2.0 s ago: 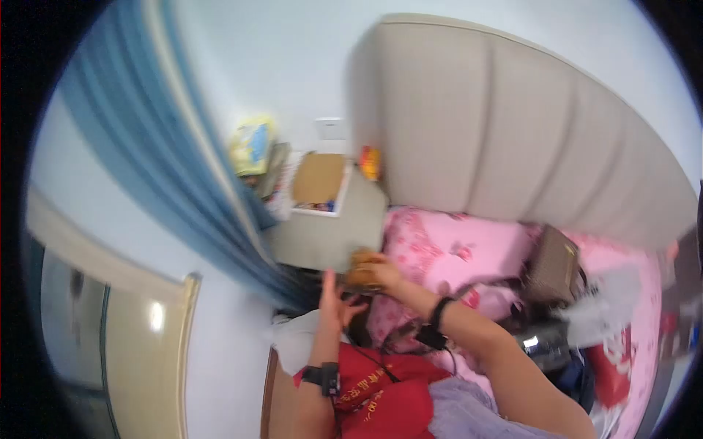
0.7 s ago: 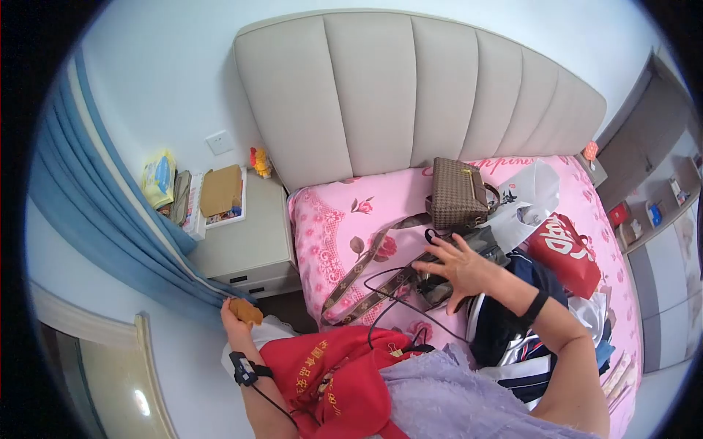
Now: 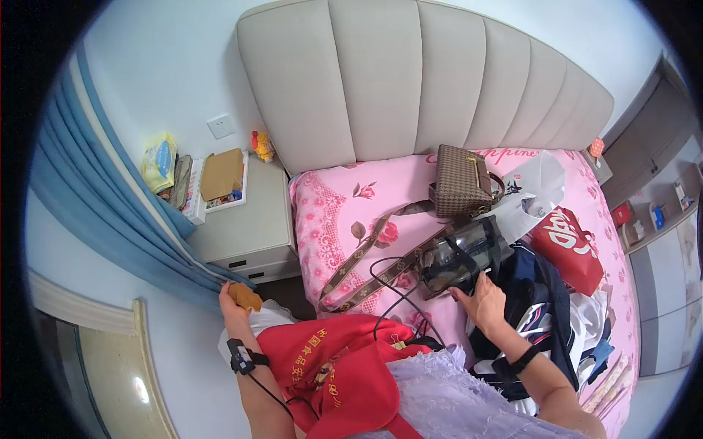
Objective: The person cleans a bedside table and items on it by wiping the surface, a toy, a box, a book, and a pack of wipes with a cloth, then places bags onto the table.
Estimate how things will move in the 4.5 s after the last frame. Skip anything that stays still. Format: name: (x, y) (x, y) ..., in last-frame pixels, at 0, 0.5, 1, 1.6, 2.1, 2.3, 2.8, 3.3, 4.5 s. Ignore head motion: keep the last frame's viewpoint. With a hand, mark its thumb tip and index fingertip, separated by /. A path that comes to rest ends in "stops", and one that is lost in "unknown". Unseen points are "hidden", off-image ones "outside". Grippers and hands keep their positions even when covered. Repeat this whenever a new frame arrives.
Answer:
ochre cleaning cloth: (246, 297) (250, 296) (251, 294) (252, 287) (253, 281) (253, 283) (257, 281) (256, 282) (257, 292)
black translucent tote bag: (461, 256) (455, 254) (368, 149) (200, 175) (186, 168) (187, 171) (181, 165) stops
brown patterned handbag with strap: (462, 181) (462, 181) (462, 181) (462, 181) (462, 181) (462, 181) (462, 181) (462, 181) (428, 170)
left hand: (227, 281)/(234, 282) (229, 282)/(234, 283) (230, 281)/(235, 282) (230, 273)/(236, 274) (232, 267)/(235, 267) (232, 268)/(235, 268) (237, 264)/(240, 265) (237, 266)/(240, 267) (240, 273)/(244, 274)
right hand: (456, 291)/(478, 287) (526, 189)/(523, 189) outside (157, 92)/(161, 84) (151, 120)/(150, 113) (156, 137)/(160, 130) (183, 201)/(187, 152) (187, 191)/(188, 147) (448, 148)/(449, 149)

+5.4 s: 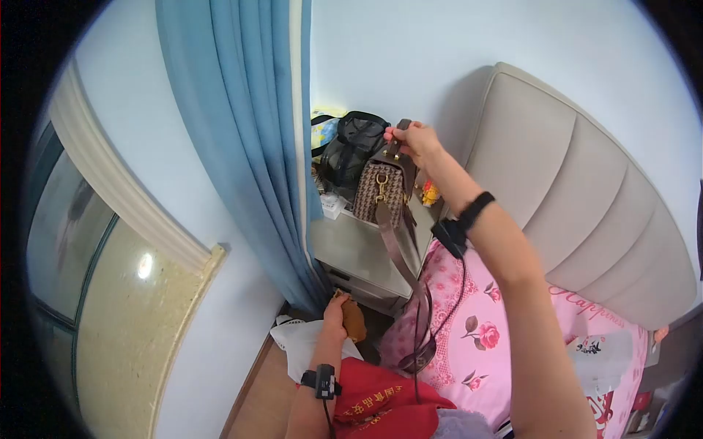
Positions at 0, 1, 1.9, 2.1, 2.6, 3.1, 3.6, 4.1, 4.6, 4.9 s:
brown patterned handbag with strap: (384, 187) (400, 192) (415, 225) (409, 221) (416, 216) stops
left hand: (345, 294)/(348, 295) (355, 294)/(355, 293) (360, 293)/(360, 295) (360, 292)/(361, 293) (361, 294)/(362, 295) (363, 294)/(365, 296) (359, 295)/(360, 296) stops
right hand: (396, 130)/(400, 130) (415, 172)/(424, 180) (417, 196)/(426, 201) (415, 201)/(426, 206) (417, 209)/(429, 206) (410, 289)/(433, 264) (413, 279)/(414, 282) (378, 356)/(385, 349) (405, 381)/(392, 380) (454, 331)/(455, 328)

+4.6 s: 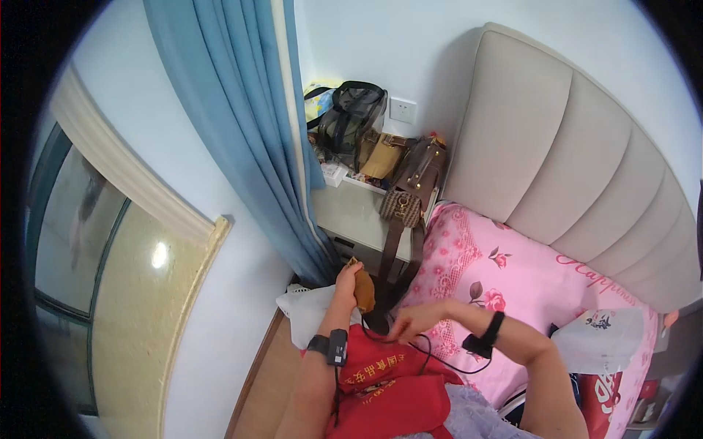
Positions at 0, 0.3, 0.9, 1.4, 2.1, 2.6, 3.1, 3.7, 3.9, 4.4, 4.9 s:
ochre cleaning cloth: (365, 290) (365, 289) (365, 289) (365, 289) (370, 286) (368, 286) (365, 275) (334, 278) (331, 276) (334, 279) (343, 277)
brown patterned handbag with strap: (414, 181) (414, 181) (414, 181) (414, 181) (368, 198) (341, 197) (342, 195) (342, 195) (342, 195) (344, 194) (354, 188)
left hand: (360, 264)/(360, 263) (361, 263)/(361, 263) (359, 262)/(360, 264) (359, 263)/(360, 263) (362, 259)/(362, 258) (358, 259)/(357, 258) (354, 250)/(355, 247) (312, 260)/(312, 259) (307, 263)/(307, 263) (304, 268)/(305, 268) (317, 262)/(318, 262)
right hand: (406, 346)/(393, 346) (457, 296)/(458, 293) (413, 231)/(426, 212) (411, 207)/(399, 190) (364, 156)/(371, 151) (328, 171)/(333, 160) (413, 239)/(415, 218) (387, 370)/(366, 371) (351, 295)/(334, 292) (309, 43)/(307, 35) (356, 166)/(357, 164)

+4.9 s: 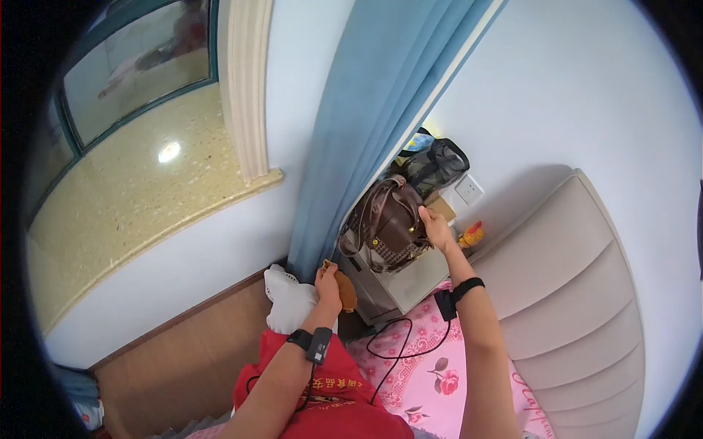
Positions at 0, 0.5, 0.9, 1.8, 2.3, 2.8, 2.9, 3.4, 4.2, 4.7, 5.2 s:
ochre cleaning cloth: (346, 291) (348, 292) (349, 294) (353, 298) (388, 302) (442, 257) (434, 256) (427, 265) stops
brown patterned handbag with strap: (392, 225) (387, 226) (390, 226) (386, 217) (391, 219) (391, 219) (391, 219) (391, 219) (387, 216) (394, 214) (371, 201)
blue curtain: (368, 123) (368, 123) (368, 123) (368, 123) (368, 123) (368, 123) (368, 123) (365, 23) (487, 104) stops
left hand: (333, 265)/(333, 265) (338, 266)/(337, 266) (343, 267)/(343, 268) (353, 270)/(355, 273) (387, 281)/(389, 293) (396, 178)/(401, 172) (405, 162)/(411, 155) (324, 194)/(315, 191) (365, 199)/(367, 210) (404, 268)/(409, 256) (365, 238)/(381, 235)
right hand: (418, 212)/(418, 210) (418, 210)/(421, 200) (395, 281)/(396, 275) (377, 244)/(393, 252) (391, 307)/(395, 289) (443, 263)/(445, 252) (436, 265)/(436, 253) (429, 276)/(429, 262) stops

